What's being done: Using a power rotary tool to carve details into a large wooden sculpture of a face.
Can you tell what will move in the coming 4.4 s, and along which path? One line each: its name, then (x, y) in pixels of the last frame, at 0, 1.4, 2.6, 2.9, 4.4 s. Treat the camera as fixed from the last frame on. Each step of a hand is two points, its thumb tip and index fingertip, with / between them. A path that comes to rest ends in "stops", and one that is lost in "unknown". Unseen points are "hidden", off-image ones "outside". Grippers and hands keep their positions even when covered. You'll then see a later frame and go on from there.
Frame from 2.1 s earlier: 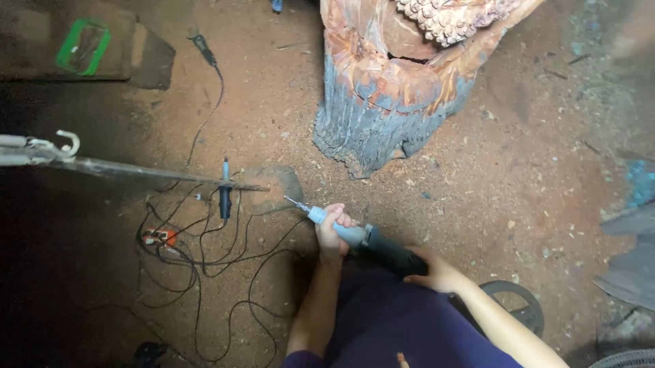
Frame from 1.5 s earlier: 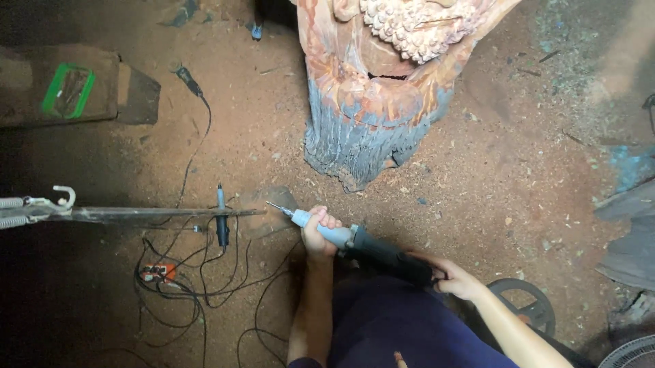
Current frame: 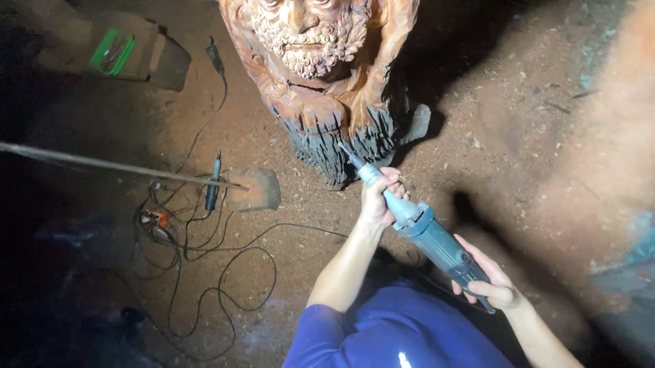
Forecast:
teal and grey rotary die grinder: (420, 226) (450, 84) (452, 85) (453, 85) (456, 89)
left hand: (397, 176)/(394, 174) (404, 45)/(410, 42) (409, 44)/(415, 42) (411, 43)/(415, 42) (417, 35)/(411, 44)
right hand: (470, 286)/(456, 237) (518, 134)/(518, 86) (518, 138)/(517, 91) (519, 138)/(518, 92) (519, 144)/(515, 98)

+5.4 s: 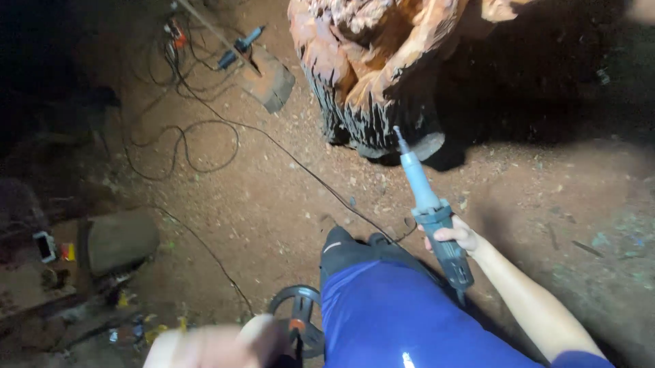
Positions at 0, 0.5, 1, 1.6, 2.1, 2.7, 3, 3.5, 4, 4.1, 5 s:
teal and grey rotary die grinder: (435, 220) (384, 242) (374, 256) (375, 262) (405, 225) (408, 126) (390, 112) (383, 111) (384, 117) (384, 117) (388, 126)
right hand: (433, 236)/(417, 223) (379, 257)/(369, 242) (371, 274)/(360, 262) (369, 285)/(362, 268) (408, 253)/(392, 238) (447, 214)/(462, 155) (423, 206)/(442, 147) (410, 207)/(432, 151) (412, 211)/(434, 158) (412, 212)/(435, 159) (414, 218)/(437, 166)

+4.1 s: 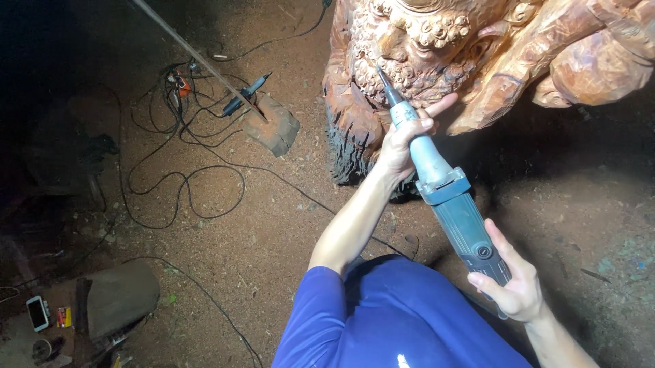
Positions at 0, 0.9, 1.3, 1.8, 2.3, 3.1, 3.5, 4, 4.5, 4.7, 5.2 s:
teal and grey rotary die grinder: (445, 189) (449, 197) (449, 199) (459, 209) (453, 184) (450, 178) stops
left hand: (432, 125)/(421, 126) (437, 133)/(429, 137) (438, 135)/(432, 138) (451, 141)/(446, 144) (451, 111)/(462, 98) (450, 102)/(455, 105) (451, 102)/(456, 105) (452, 101)/(457, 99) (452, 102)/(456, 100) (451, 102)/(457, 100) (446, 103)/(449, 107)
right hand: (476, 278)/(493, 224) (477, 283)/(495, 232) (476, 285)/(494, 232) (483, 291)/(503, 239) (469, 266)/(493, 222) (465, 262)/(486, 218) stops

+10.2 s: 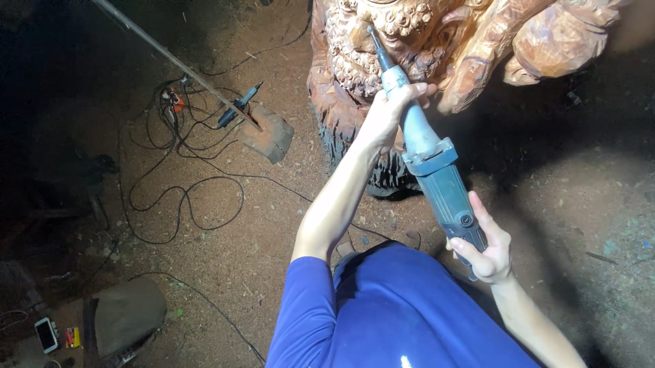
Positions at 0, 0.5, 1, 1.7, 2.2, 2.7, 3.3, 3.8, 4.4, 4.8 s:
teal and grey rotary die grinder: (432, 160) (433, 160) (433, 162) (435, 164) (435, 166) (435, 166) (435, 166) (483, 192) (524, 161) (513, 137)
left hand: (428, 86)/(433, 92) (429, 86)/(434, 88) (426, 89)/(431, 90) (425, 94)/(429, 100) (424, 96)/(428, 102) (425, 95)/(426, 105) (427, 94)/(427, 110) (489, 138)/(495, 143) (526, 97)/(533, 84) (502, 76)/(500, 62)
right hand: (452, 240)/(468, 194) (452, 239)/(468, 193) (457, 240)/(472, 196) (462, 242)/(477, 199) (464, 243)/(478, 201) (463, 244)/(478, 201) (463, 244)/(477, 200) (501, 269)/(524, 224) (552, 248)/(581, 202) (553, 229)/(581, 184)

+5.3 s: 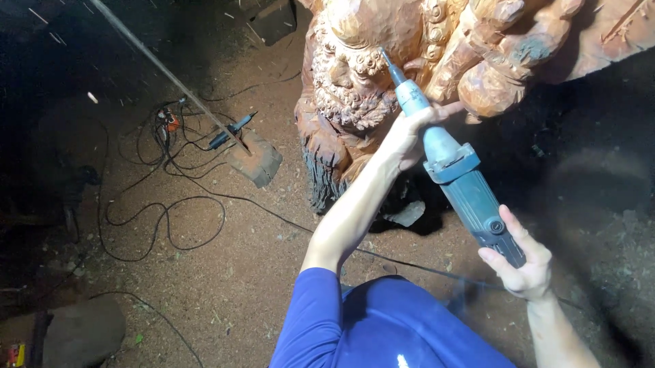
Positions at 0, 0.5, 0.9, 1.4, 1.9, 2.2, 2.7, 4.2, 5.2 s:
left hand: (444, 116)/(443, 106) (442, 115)/(433, 110) (442, 115)/(433, 111) (441, 113)/(437, 102) (438, 115)/(430, 113) (435, 115)/(428, 113) (440, 112)/(433, 107) (443, 119)/(451, 106) (447, 124)/(446, 111)
right hand: (487, 253)/(506, 213) (485, 251)/(504, 212) (485, 251)/(506, 211) (487, 250)/(507, 210) (482, 250)/(502, 209) (480, 249)/(499, 209) (478, 249)/(500, 210) (474, 255)/(494, 214) (466, 262)/(491, 224)

